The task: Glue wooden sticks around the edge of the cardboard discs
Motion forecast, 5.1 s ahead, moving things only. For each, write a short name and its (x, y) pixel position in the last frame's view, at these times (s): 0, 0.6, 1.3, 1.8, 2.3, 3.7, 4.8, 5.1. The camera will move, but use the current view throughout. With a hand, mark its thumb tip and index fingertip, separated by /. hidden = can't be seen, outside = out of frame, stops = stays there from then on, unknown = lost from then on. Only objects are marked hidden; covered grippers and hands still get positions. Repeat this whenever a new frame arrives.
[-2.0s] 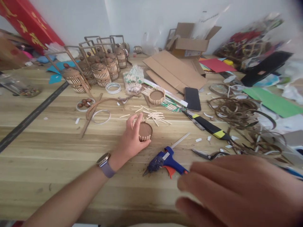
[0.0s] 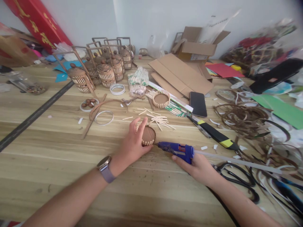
blue hot glue gun: (180, 151) (179, 151) (182, 147) (171, 170) stops
right hand: (172, 155)/(167, 152) (171, 155)/(166, 151) (173, 150)/(171, 150) (171, 171)/(183, 184) (173, 127)/(168, 124) (156, 141)/(153, 145) (175, 157)/(180, 162) (181, 180)/(182, 177)

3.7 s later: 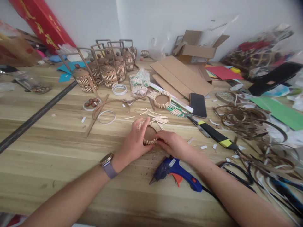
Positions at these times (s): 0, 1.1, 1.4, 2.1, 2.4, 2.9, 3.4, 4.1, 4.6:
blue hot glue gun: (172, 166) (172, 166) (172, 166) (186, 137) (183, 147) (179, 149) stops
right hand: (157, 140)/(154, 143) (176, 155)/(181, 160) (182, 178)/(182, 175) (180, 148)/(178, 149) (174, 153)/(174, 155) (172, 154)/(166, 150) stops

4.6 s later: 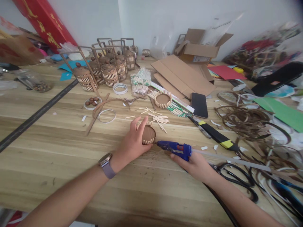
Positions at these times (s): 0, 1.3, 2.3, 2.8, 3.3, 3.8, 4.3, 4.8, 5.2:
blue hot glue gun: (178, 149) (171, 167) (171, 167) (171, 167) (171, 167) (171, 167) (171, 166) (176, 150) (187, 137)
right hand: (172, 154)/(166, 151) (174, 141)/(178, 144) (162, 140)/(160, 141) (157, 142)/(157, 143) (155, 141)/(156, 144) (161, 145)/(162, 143) (182, 181)/(182, 174) (185, 161)/(187, 159) (178, 146)/(179, 149)

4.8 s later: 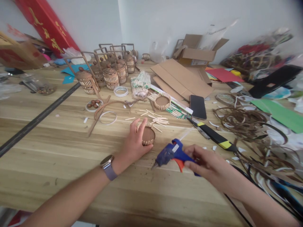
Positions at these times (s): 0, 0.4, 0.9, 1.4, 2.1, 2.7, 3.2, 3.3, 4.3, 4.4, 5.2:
blue hot glue gun: (176, 151) (186, 137) (179, 148) (178, 148) (177, 148) (177, 148) (182, 143) (182, 146) (170, 164) stops
short wooden stick: hidden hidden hidden hidden hidden hidden hidden hidden (154, 123) (154, 123) (155, 141)
right hand: (184, 161)/(186, 159) (177, 146)/(178, 149) (172, 152)/(167, 147) (170, 152)/(165, 148) (169, 152)/(165, 148) (170, 152)/(165, 148) (174, 147)/(173, 154) (175, 149)/(176, 161) (160, 128)/(156, 125) (161, 129)/(157, 127) (158, 140)/(154, 143)

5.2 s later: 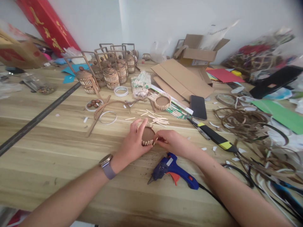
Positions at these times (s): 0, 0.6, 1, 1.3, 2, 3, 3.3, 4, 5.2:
blue hot glue gun: (169, 165) (169, 165) (169, 165) (169, 165) (169, 164) (184, 136) (186, 139) (177, 146) (177, 146)
right hand: (157, 141)/(154, 143) (155, 140)/(153, 144) (155, 141)/(153, 144) (155, 140)/(152, 143) (180, 178)/(176, 169) (182, 149)/(177, 148) (183, 145)/(178, 151) (172, 151)/(172, 155) (171, 151)/(170, 154)

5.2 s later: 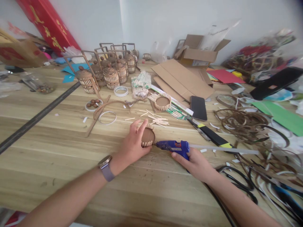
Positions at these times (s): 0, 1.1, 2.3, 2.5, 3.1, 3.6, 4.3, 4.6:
blue hot glue gun: (177, 148) (168, 164) (168, 164) (168, 164) (168, 164) (168, 164) (169, 163) (171, 162)
right hand: (171, 153)/(170, 155) (170, 131)/(172, 132) (162, 143)/(158, 143) (158, 144)/(155, 144) (156, 144)/(157, 144) (156, 144)/(157, 144) (183, 181)/(182, 175) (188, 174)/(187, 171)

